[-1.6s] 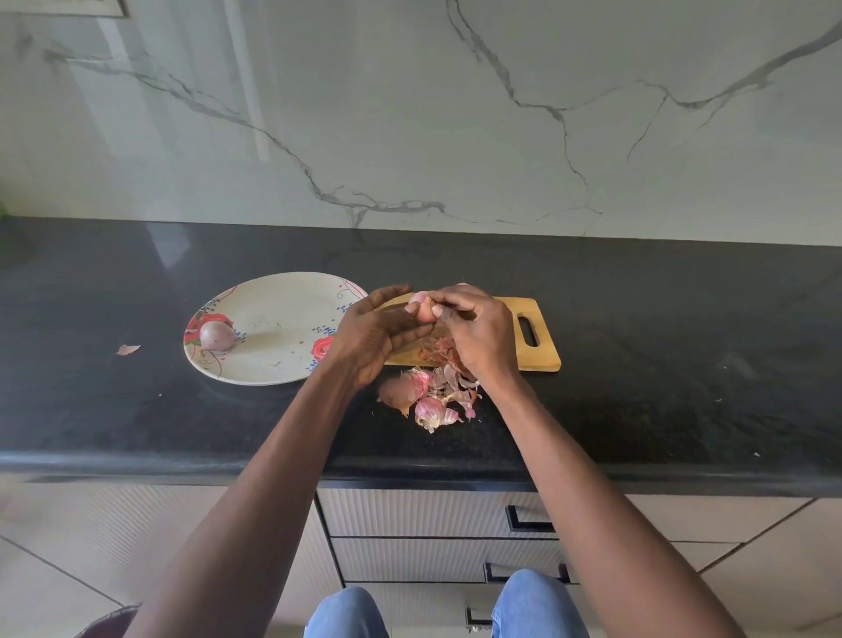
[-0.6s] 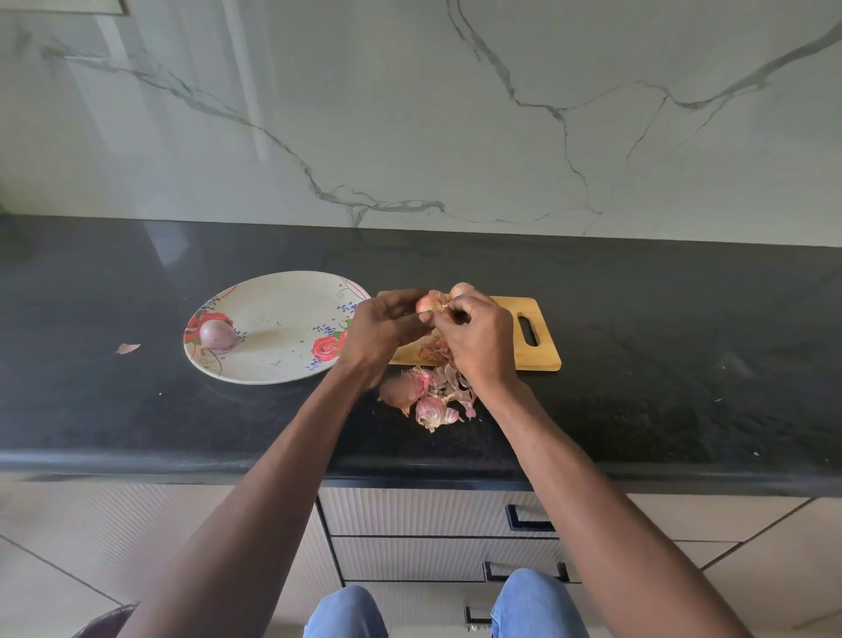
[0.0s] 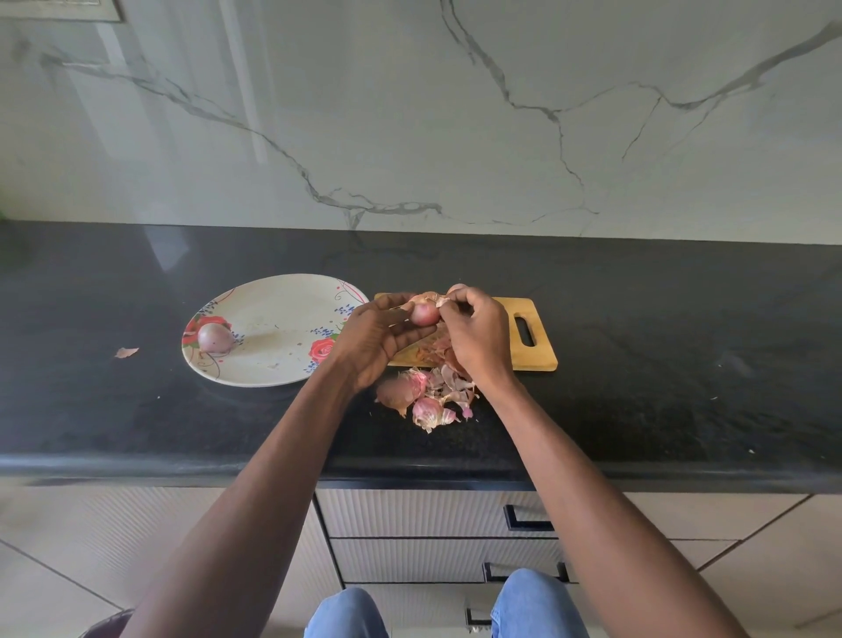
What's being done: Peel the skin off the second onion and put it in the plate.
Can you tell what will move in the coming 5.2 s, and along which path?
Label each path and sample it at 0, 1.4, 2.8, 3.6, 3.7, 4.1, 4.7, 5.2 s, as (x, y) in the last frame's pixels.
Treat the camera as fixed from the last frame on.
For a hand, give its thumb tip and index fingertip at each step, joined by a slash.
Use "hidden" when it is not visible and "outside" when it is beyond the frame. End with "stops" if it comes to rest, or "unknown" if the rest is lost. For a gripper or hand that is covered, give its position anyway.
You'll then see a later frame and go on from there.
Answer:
small red onion: (425, 313) (415, 313) (409, 306) (405, 298) (408, 302) (414, 312) stops
left hand: (413, 313)/(422, 302) (405, 308)/(411, 303) (398, 293)/(409, 304) (394, 293)/(401, 293) (399, 296)/(405, 294) (413, 304)/(413, 300) (413, 305)/(412, 307) (412, 305)/(411, 310)
right hand: (444, 304)/(442, 310) (419, 325)/(421, 315) (440, 312)/(436, 306) (436, 321)/(432, 308) (434, 311)/(434, 295) (433, 315)/(429, 302) (424, 320)/(424, 305) (421, 319)/(422, 307)

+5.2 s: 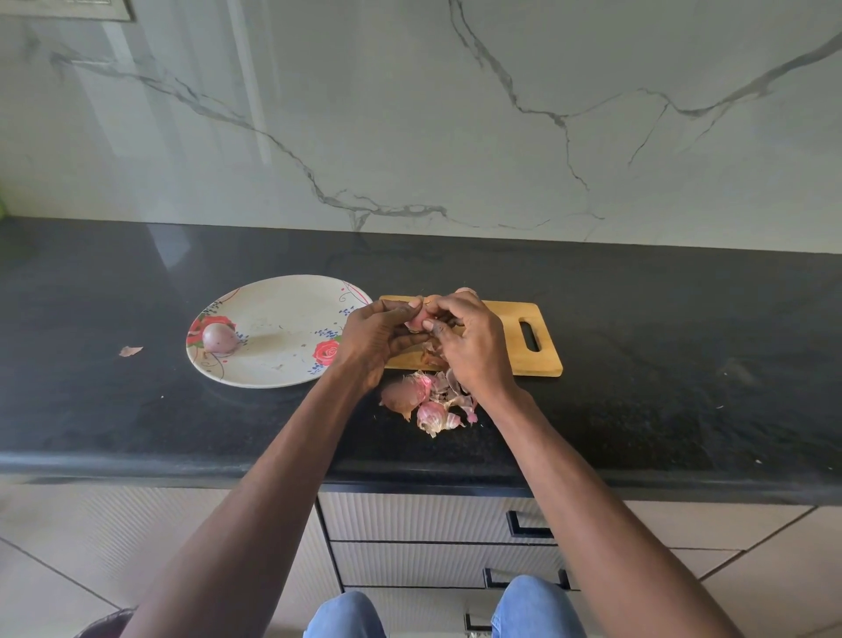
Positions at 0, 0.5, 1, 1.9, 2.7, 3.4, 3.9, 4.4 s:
small red onion: (420, 317) (418, 318) (421, 314) (409, 298) (428, 311) (426, 312) stops
left hand: (418, 309)/(416, 313) (418, 306)/(415, 312) (417, 300)/(419, 312) (394, 300)/(409, 293) (416, 310)/(425, 308) (412, 315)/(420, 309) (415, 316)/(421, 310) (419, 316)/(426, 311)
right hand: (427, 323)/(427, 311) (429, 325)/(429, 322) (437, 320)/(433, 312) (446, 321)/(443, 309) (438, 315)/(444, 304) (433, 318)/(442, 310) (431, 316)/(440, 312) (438, 312)/(443, 316)

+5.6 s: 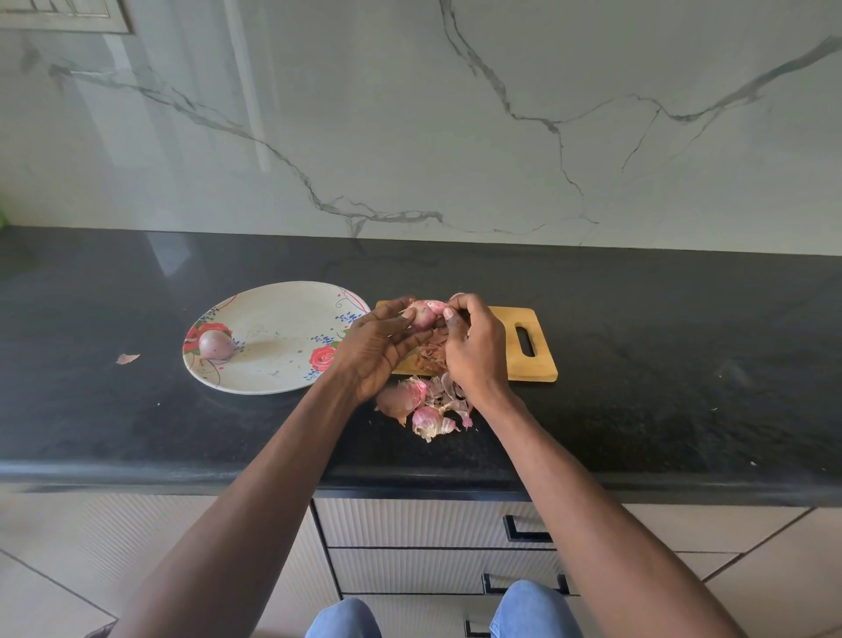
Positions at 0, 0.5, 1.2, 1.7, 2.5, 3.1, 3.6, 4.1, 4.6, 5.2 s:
left hand: (412, 319)/(418, 305) (412, 323)/(419, 305) (410, 317)/(415, 308) (410, 317)/(418, 310) (410, 312)/(414, 301) (423, 326)/(421, 304) (416, 317)/(421, 305) (399, 303)/(410, 302) (396, 294)/(413, 312) (408, 302)/(413, 308)
right hand: (452, 313)/(450, 307) (438, 308)/(442, 311) (443, 316)/(443, 311) (447, 313)/(448, 306) (437, 319)/(436, 314) (440, 316)/(440, 326) (445, 310)/(443, 313) (439, 311)/(442, 324) (443, 312)/(446, 338) (421, 323)/(423, 311)

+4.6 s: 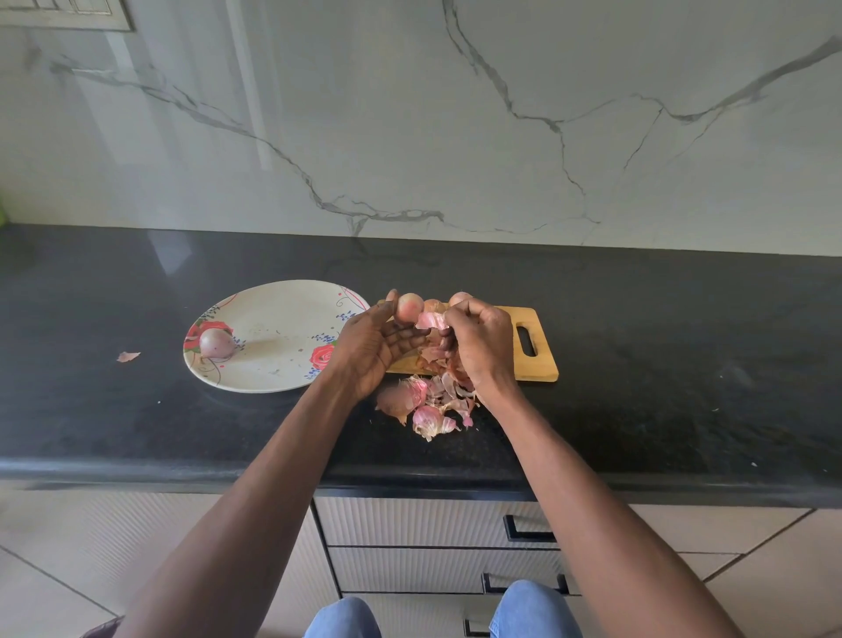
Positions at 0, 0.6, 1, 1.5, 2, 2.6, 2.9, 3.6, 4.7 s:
left hand: (397, 293)/(414, 311) (409, 301)/(413, 307) (413, 303)/(417, 307) (412, 304)/(417, 309) (412, 305)/(415, 311) (412, 303)/(419, 311) (393, 291)/(413, 313) (421, 314)/(421, 301) (403, 300)/(404, 316)
right hand: (444, 311)/(447, 337) (422, 322)/(424, 310) (423, 325)/(423, 316) (422, 325)/(422, 316) (422, 329)/(425, 322) (435, 315)/(432, 314) (431, 322)/(428, 324) (422, 327)/(431, 291) (423, 324)/(419, 307)

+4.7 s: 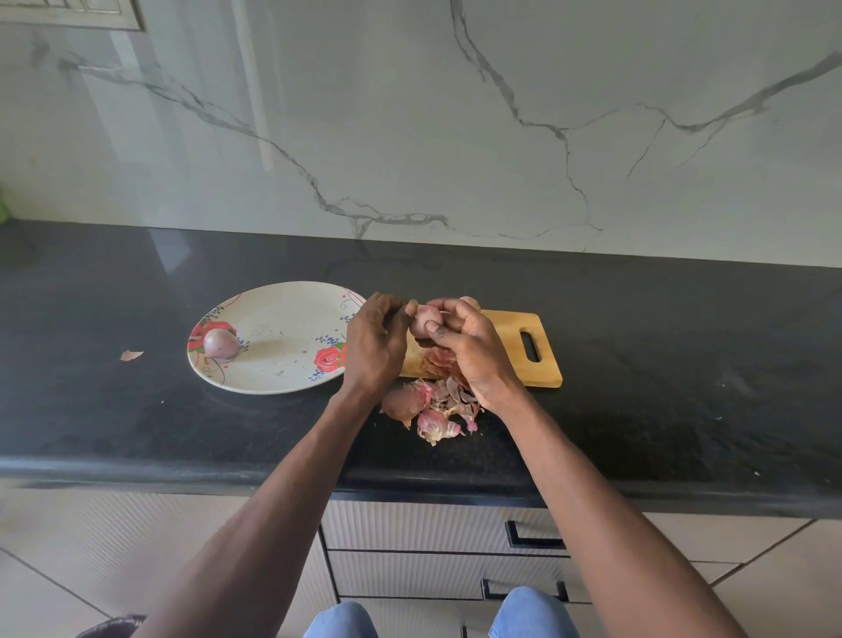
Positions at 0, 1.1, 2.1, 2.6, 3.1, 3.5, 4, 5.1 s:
small red onion: (426, 322) (436, 311) (435, 310) (445, 305) (442, 306) (437, 310) (434, 312) (442, 307)
left hand: (409, 304)/(410, 320) (422, 321)/(423, 317) (420, 313)/(415, 307) (392, 304)/(396, 301) (425, 317)/(423, 302) (416, 319)/(421, 311) (420, 317)/(419, 311) (422, 313)/(420, 303)
right hand: (428, 328)/(424, 310) (432, 320)/(436, 292) (438, 323)/(435, 299) (447, 312)/(444, 296) (438, 318)/(444, 293) (429, 323)/(438, 297) (437, 322)/(437, 303) (447, 322)/(444, 293)

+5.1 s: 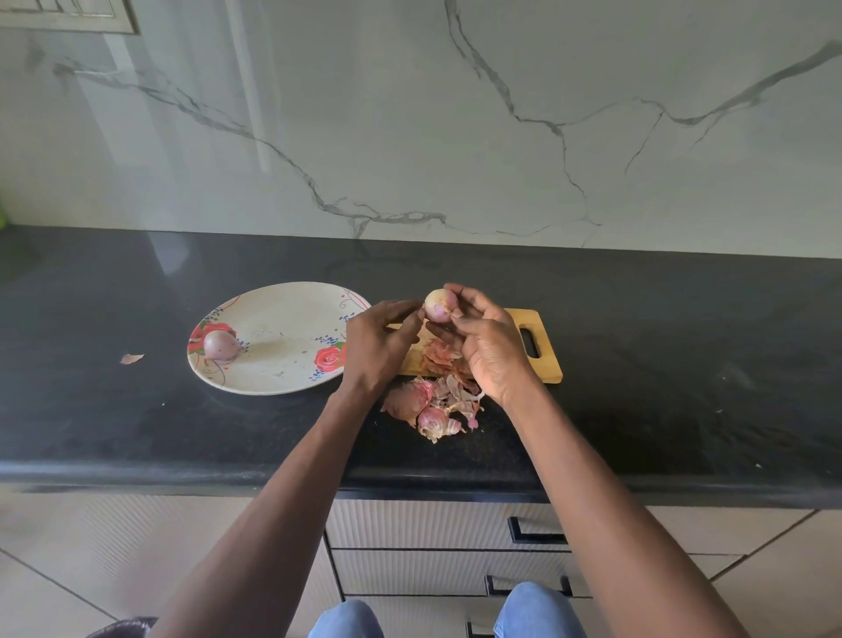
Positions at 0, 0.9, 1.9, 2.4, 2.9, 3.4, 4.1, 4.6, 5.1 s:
left hand: (421, 311)/(419, 301) (419, 318)/(422, 324) (406, 311)/(407, 300) (438, 317)/(429, 307) (426, 322)/(423, 309) (427, 318)/(422, 308) (413, 315)/(409, 303) (397, 317)/(401, 312) (417, 310)/(414, 299)
right hand: (446, 319)/(443, 291) (429, 324)/(429, 297) (443, 313)/(435, 301) (452, 304)/(439, 306) (428, 322)/(431, 297) (428, 323)/(430, 299) (432, 326)/(429, 304) (439, 322)/(433, 306) (436, 331)/(443, 297)

